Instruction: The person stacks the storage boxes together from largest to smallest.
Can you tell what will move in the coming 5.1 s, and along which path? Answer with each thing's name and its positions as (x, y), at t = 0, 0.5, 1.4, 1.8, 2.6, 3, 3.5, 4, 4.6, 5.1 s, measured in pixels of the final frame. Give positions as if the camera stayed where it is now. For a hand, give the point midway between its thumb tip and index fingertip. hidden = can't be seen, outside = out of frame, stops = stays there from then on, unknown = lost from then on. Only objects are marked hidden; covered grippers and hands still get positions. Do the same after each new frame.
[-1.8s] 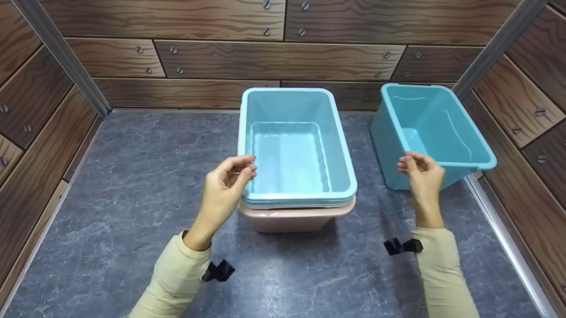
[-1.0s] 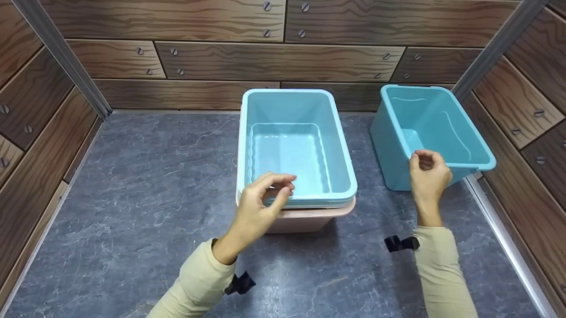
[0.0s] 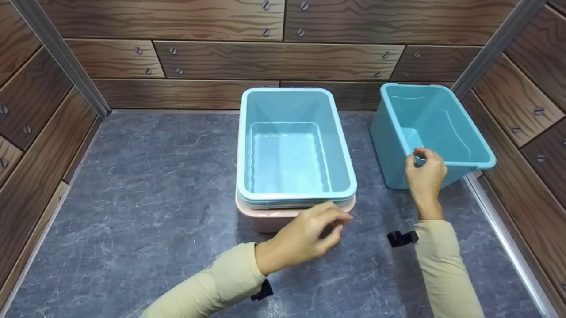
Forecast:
deep teal plastic storage box: (430, 134) (430, 134) (430, 135) (429, 135) (423, 137) (422, 137) (422, 137) (420, 138) (417, 139) (414, 141)
left hand: (354, 226) (365, 248) (364, 235) (364, 233) (364, 232) (364, 231) (365, 231) stops
right hand: (417, 157) (415, 158) (414, 158) (414, 158) (408, 161) (406, 162) (406, 162) (405, 163) (402, 165) (398, 167)

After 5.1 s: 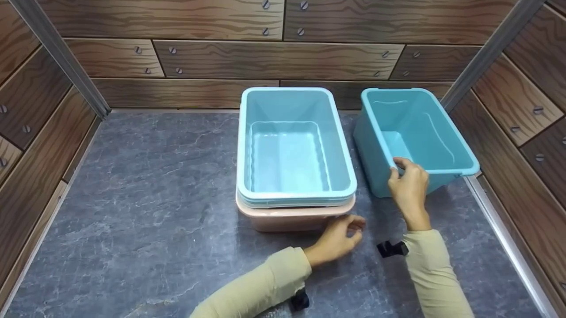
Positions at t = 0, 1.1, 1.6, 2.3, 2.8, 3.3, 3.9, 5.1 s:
deep teal plastic storage box: (413, 140) (409, 144) (409, 144) (409, 144) (409, 144) (402, 146) stops
left hand: (368, 230) (369, 230) (369, 231) (370, 231) (374, 223) (373, 213) (379, 195) (381, 197)
right hand: (398, 167) (424, 168) (458, 179) (459, 172) (457, 176) (452, 179) (456, 183) (452, 187)

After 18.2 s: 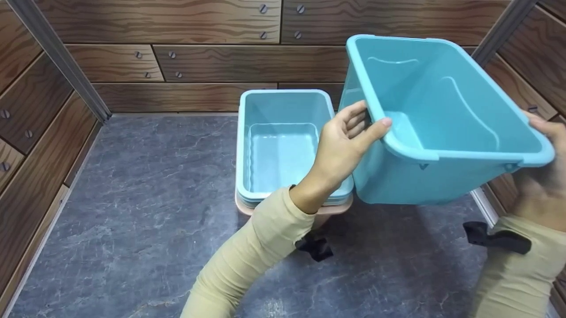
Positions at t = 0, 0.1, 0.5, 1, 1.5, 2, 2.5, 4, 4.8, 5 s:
deep teal plastic storage box: (435, 122) (435, 120) (432, 119) (426, 115) (415, 114) (408, 112) (400, 111) (376, 110) (361, 110) (357, 109)
left hand: (384, 117) (383, 116) (379, 114) (371, 111) (358, 109) (350, 109) (338, 108) (312, 105) (297, 104) (293, 104)
right hand: (519, 123) (519, 123) (517, 121) (509, 119) (498, 114) (492, 111) (482, 108) (458, 104) (441, 103) (437, 103)

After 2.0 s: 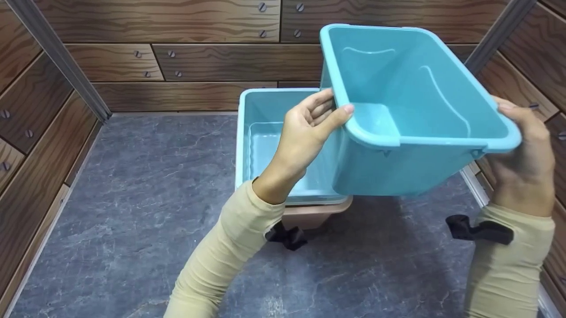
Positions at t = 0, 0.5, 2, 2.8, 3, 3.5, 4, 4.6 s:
deep teal plastic storage box: (408, 110) (399, 109) (376, 108) (360, 108) (357, 107) (348, 105) (337, 105) (329, 105)
left hand: (349, 107) (337, 106) (311, 103) (296, 102) (292, 102) (283, 102) (272, 101) (263, 101)
right hand: (492, 109) (482, 106) (458, 101) (441, 101) (437, 100) (426, 100) (414, 99) (405, 99)

